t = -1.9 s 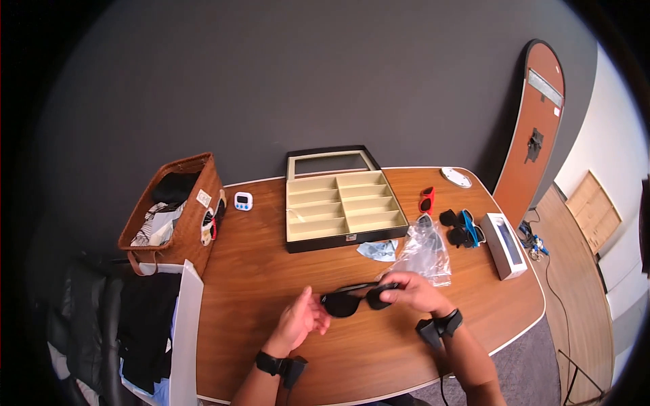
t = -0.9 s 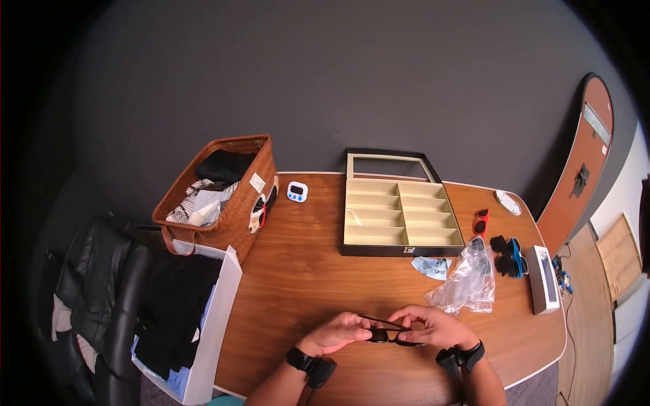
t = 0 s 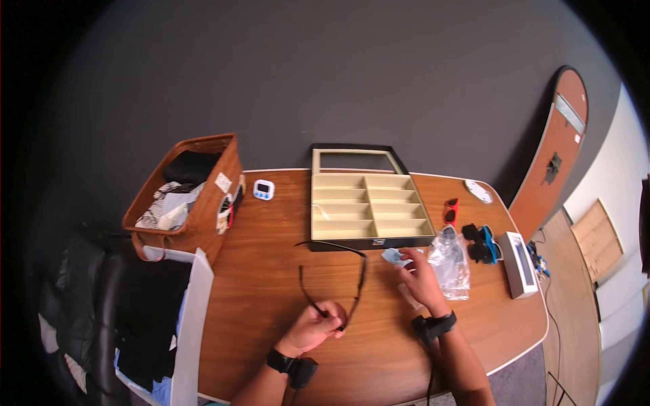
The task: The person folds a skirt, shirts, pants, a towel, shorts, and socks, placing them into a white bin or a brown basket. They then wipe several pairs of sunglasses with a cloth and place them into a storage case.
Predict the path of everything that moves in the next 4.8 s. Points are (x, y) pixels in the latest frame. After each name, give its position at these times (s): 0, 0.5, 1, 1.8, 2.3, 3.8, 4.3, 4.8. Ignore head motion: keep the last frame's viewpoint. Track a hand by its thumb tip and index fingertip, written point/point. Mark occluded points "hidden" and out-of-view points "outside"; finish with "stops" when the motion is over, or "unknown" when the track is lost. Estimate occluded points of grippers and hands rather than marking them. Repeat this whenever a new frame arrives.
black sunglasses: (354, 299) (345, 311) (343, 308) (360, 294) (365, 282) (367, 290) (357, 303) (342, 314)
light blue cleaning cloth: (395, 258) (388, 270) (351, 299) (365, 286) (352, 302) (372, 293) stops
left hand: (336, 319)/(333, 322) (320, 298)/(321, 310) (319, 293)/(324, 301) (347, 320)/(340, 315) (340, 305)/(345, 302) (347, 318)/(340, 316) (337, 305)/(341, 301) (321, 299)/(330, 288)
right hand: (397, 268)/(400, 252) (390, 272)/(391, 266) (357, 304)/(354, 298) (372, 297)/(370, 290) (354, 312)/(352, 301) (402, 276)/(396, 263) (391, 280)/(373, 280) (348, 321)/(349, 298)

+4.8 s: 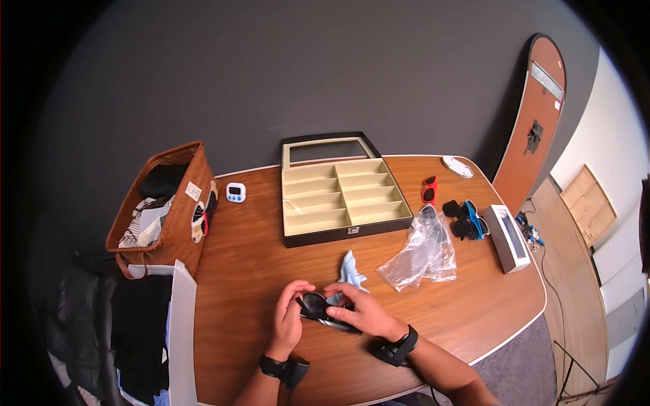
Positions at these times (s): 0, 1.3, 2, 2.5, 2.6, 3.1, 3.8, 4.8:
black sunglasses: (321, 309) (329, 340) (376, 281) (380, 275) (380, 273) (421, 249) (367, 279) (330, 336)
clear plastic sleeve: hidden hidden hidden hidden hidden (353, 278) (260, 322) (258, 331)
clear plastic sleeve: hidden hidden hidden hidden hidden (354, 289) (318, 316) (318, 316)
left hand: (298, 296)/(306, 283) (335, 317)/(338, 306) (317, 300)/(328, 303) (317, 300)/(328, 304) (316, 300)/(327, 304) (288, 303)/(293, 304) (317, 342)/(306, 337) (299, 334)/(296, 334)
right hand: (327, 316)/(327, 291) (346, 342)/(331, 310) (394, 287)/(395, 272) (396, 280)/(397, 264) (397, 280)/(397, 265) (382, 275)/(391, 251) (355, 296)/(358, 280) (339, 343)/(331, 336)

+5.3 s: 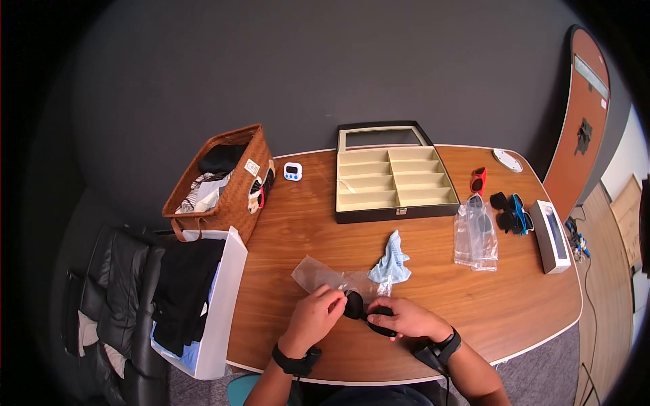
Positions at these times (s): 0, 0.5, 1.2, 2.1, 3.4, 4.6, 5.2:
black sunglasses: (367, 312) (356, 299) (358, 295) (391, 218) (352, 204) (365, 203) (365, 203)
clear plastic sleeve: (319, 277) (335, 274) (361, 287) (383, 209) (349, 200) (370, 201) (370, 201)
white sunglasses: (478, 212) (478, 212) (478, 212) (478, 212) (478, 212) (476, 211) (499, 190)
left hand: (343, 301)/(341, 298) (344, 297)/(344, 294) (344, 285)/(343, 287) (356, 269)/(361, 269) (347, 271)/(350, 272) stops
right hand: (370, 320)/(369, 316) (369, 322)/(360, 291) (369, 319)/(380, 269) (390, 233)/(392, 206) (357, 201)/(349, 198) (480, 216)/(483, 213) (500, 193)/(502, 203)

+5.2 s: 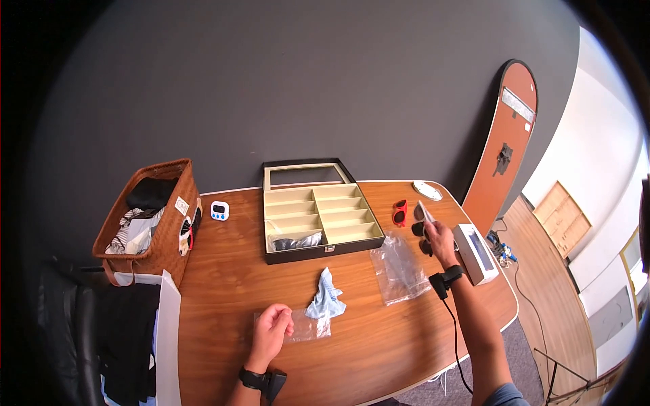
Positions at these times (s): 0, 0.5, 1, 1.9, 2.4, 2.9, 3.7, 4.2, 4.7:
light blue cleaning cloth: (326, 297) (326, 297) (326, 300) (288, 332) (338, 307) (326, 351) (334, 336) (305, 343) (316, 365)
white sunglasses: (422, 220) (305, 325) (286, 294) (294, 299) (303, 313) (286, 336) (292, 332) (311, 353) (289, 338)
left hand: (288, 311)/(291, 314) (288, 318)/(299, 316) (274, 309)/(282, 296) (284, 307)/(289, 297) (296, 320)/(297, 310) (271, 303)/(276, 304) (273, 305)/(274, 304) (299, 319)/(300, 320) (275, 307)/(277, 311)
right hand: (424, 223)/(426, 231) (328, 327)/(323, 319) (337, 302)/(329, 286) (298, 338)/(288, 331) (340, 292)/(330, 297) (324, 348)/(313, 348) (332, 341)/(321, 334) (306, 340)/(301, 330) (322, 356)/(313, 352)

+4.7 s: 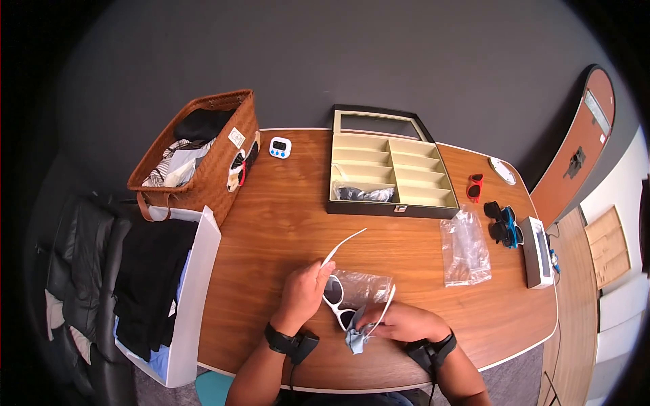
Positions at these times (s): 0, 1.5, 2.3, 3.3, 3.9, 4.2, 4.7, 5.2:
light blue cleaning cloth: (356, 337) (407, 250) stops
clear plastic sleeve: (361, 287) (361, 287) (344, 287) (366, 273) (390, 280) (371, 299) (340, 289) (355, 177)
white sunglasses: (339, 306) (370, 292) (430, 300) (415, 313) (417, 301) (372, 301) (334, 287) (356, 177)
left hand: (330, 265)/(330, 269) (351, 281)/(346, 282) (391, 299)/(381, 297) (388, 299)/(386, 298) (395, 302)/(393, 302) (370, 302)/(369, 303) (379, 329)/(377, 325) (366, 309)/(366, 304)
right hand: (369, 331)/(360, 324) (380, 306)/(387, 274) (432, 305)/(429, 294) (419, 316)/(415, 305) (412, 321)/(415, 283) (398, 308)/(400, 276) (358, 282)/(345, 276) (370, 176)/(367, 169)

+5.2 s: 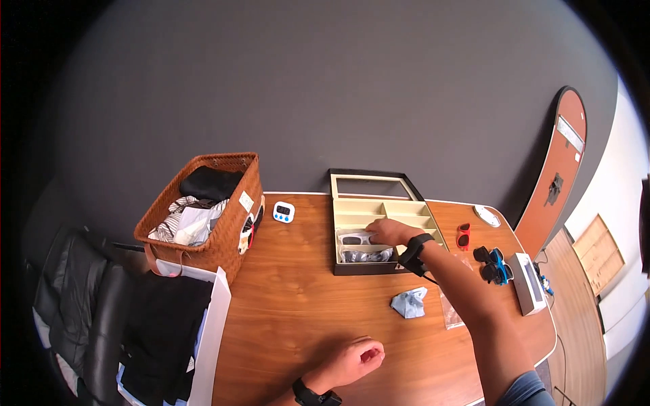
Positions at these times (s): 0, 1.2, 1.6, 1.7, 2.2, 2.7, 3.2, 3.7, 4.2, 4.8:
light blue cleaning cloth: (409, 302) (409, 302) (409, 302) (409, 302) (409, 302) (409, 302) (409, 302) (406, 301) (403, 314) (365, 343)
dark thin-framed sunglasses: (484, 263) (484, 263) (483, 263) (477, 268) (441, 301) (384, 352) (390, 342) (382, 328) (385, 326) (390, 321)
left hand: (381, 356)/(381, 352) (376, 352)/(374, 352) (373, 350)/(371, 351) (372, 350)/(369, 351) (372, 342)/(372, 344) (370, 357)/(376, 355) (371, 350)/(373, 348) (339, 318)/(346, 330) (343, 318)/(354, 329) (345, 320)/(355, 330)
right hand: (371, 238)/(367, 232) (435, 234)/(434, 222) (481, 269)/(488, 260) (477, 273)/(481, 267) (450, 307)/(447, 304) (394, 355)/(388, 337) (406, 321)/(412, 294) (414, 309)/(419, 289) (410, 319)/(412, 312) (384, 355)/(378, 348)

